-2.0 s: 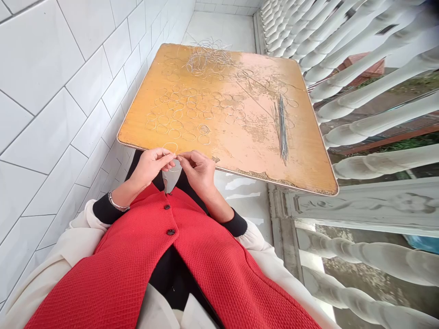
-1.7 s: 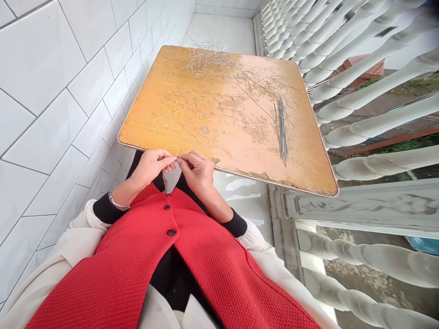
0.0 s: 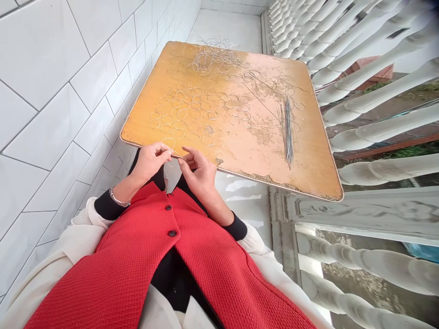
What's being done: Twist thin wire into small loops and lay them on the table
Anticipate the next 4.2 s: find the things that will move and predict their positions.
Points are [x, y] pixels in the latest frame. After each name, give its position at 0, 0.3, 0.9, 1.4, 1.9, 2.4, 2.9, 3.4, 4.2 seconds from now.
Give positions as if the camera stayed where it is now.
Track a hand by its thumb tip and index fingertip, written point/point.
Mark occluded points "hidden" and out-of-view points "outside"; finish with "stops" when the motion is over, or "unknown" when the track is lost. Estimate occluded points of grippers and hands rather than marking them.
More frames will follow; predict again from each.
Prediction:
thin wire twisted into loops: [172, 155] [175, 155] [180, 157] [180, 156] [184, 158] [185, 158] [183, 157] stops
left hand: [173, 152]/[170, 157] [173, 157]/[171, 161] [178, 161]/[177, 161] [177, 156]/[175, 160] [176, 160]/[176, 163] stops
right hand: [179, 160]/[178, 150] [181, 160]/[173, 161] [182, 157]/[180, 154] [183, 154]/[180, 155] [194, 142]/[186, 146] [191, 144]/[186, 147] [189, 151]/[183, 150] [184, 157]/[182, 153] [184, 158]/[183, 159]

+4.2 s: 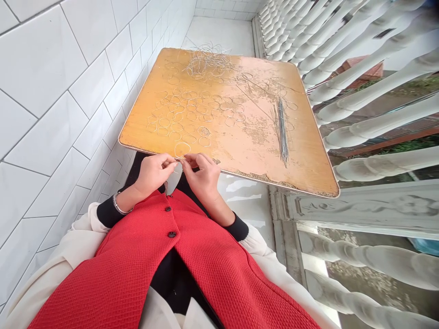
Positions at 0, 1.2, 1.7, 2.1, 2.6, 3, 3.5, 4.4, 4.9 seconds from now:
left hand: [176, 164]/[175, 166] [175, 149]/[172, 155] [173, 150]/[170, 159] [176, 155]/[170, 163] [175, 153]/[172, 161] [176, 154]/[176, 154] [183, 161]/[179, 166] [182, 165]/[174, 172] [182, 158]/[178, 164]
right hand: [182, 160]/[182, 161] [180, 162]/[176, 166] [184, 156]/[181, 157] [182, 152]/[186, 161] [185, 150]/[187, 159] [189, 147]/[190, 156] [190, 148]/[190, 156] [189, 153]/[180, 156] [183, 160]/[183, 166]

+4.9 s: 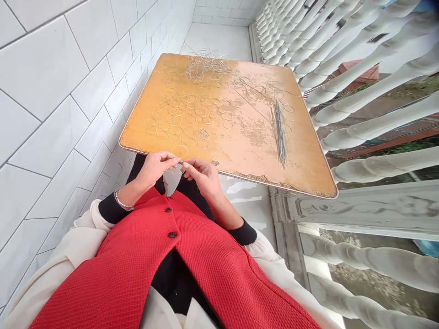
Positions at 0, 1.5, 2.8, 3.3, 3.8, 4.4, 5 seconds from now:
left hand: [182, 159]/[177, 165] [180, 161]/[176, 166] [181, 164]/[177, 170] [183, 159]/[180, 165] [185, 157]/[180, 164] [181, 158]/[179, 163] [183, 169]/[182, 169]

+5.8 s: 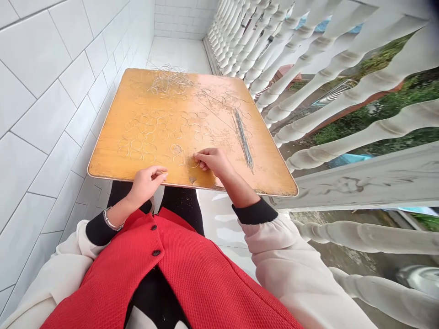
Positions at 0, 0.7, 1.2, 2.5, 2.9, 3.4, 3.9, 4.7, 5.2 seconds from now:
left hand: [167, 175]/[168, 172] [161, 173]/[165, 173] [161, 175]/[165, 175] [145, 169]/[150, 166] [145, 168]/[150, 166] [145, 169]/[149, 167] [143, 156]/[147, 154] [133, 167]/[135, 163] [133, 170]/[137, 164]
right hand: [192, 155]/[197, 160] [191, 167]/[187, 154] [191, 167]/[186, 155] [202, 83]/[200, 86] [233, 49]/[228, 55] [218, 56]/[217, 56] [220, 89]/[220, 93] [217, 84]/[218, 84] [209, 83]/[206, 78]

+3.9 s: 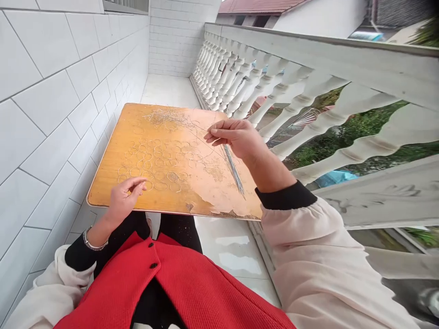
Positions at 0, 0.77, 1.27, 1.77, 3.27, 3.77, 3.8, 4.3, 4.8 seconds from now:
thin silver wire strand: hidden hidden hidden hidden [189, 118] [195, 99] [193, 100] [193, 92] [186, 94]
left hand: [142, 184]/[145, 181] [131, 194]/[134, 189] [131, 196]/[135, 190] [132, 196]/[137, 189] [134, 194]/[139, 189] [135, 190]/[140, 189] [135, 190]/[140, 189] [135, 190]/[140, 190] [162, 104]/[159, 102]
right hand: [207, 129]/[207, 131] [205, 117]/[206, 117] [198, 116]/[195, 111] [191, 109]/[189, 109] [190, 110]/[191, 111] [199, 89]/[194, 89] [197, 90]/[192, 91] [196, 84]/[192, 86] [192, 87]/[189, 86]

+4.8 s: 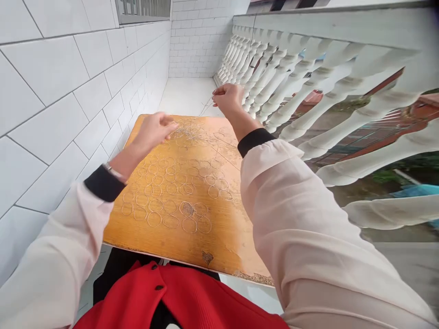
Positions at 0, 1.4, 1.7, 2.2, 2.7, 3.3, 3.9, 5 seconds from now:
thin silver wire strand: [208, 105] [208, 145] [187, 264] [160, 281] [171, 280] [168, 289] [174, 283] [184, 292]
left hand: [176, 127]/[173, 123] [200, 145]/[201, 151] [177, 253]/[170, 251] [136, 275]/[134, 270] [148, 280]/[148, 287] [144, 303]/[149, 301] [148, 300]/[153, 302] [171, 274]/[166, 281]
right hand: [215, 97]/[211, 96] [212, 137]/[210, 138] [200, 265]/[194, 248] [184, 303]/[186, 289] [180, 299]/[176, 273] [190, 297]/[178, 287] [194, 290]/[188, 280] [185, 271]/[181, 266]

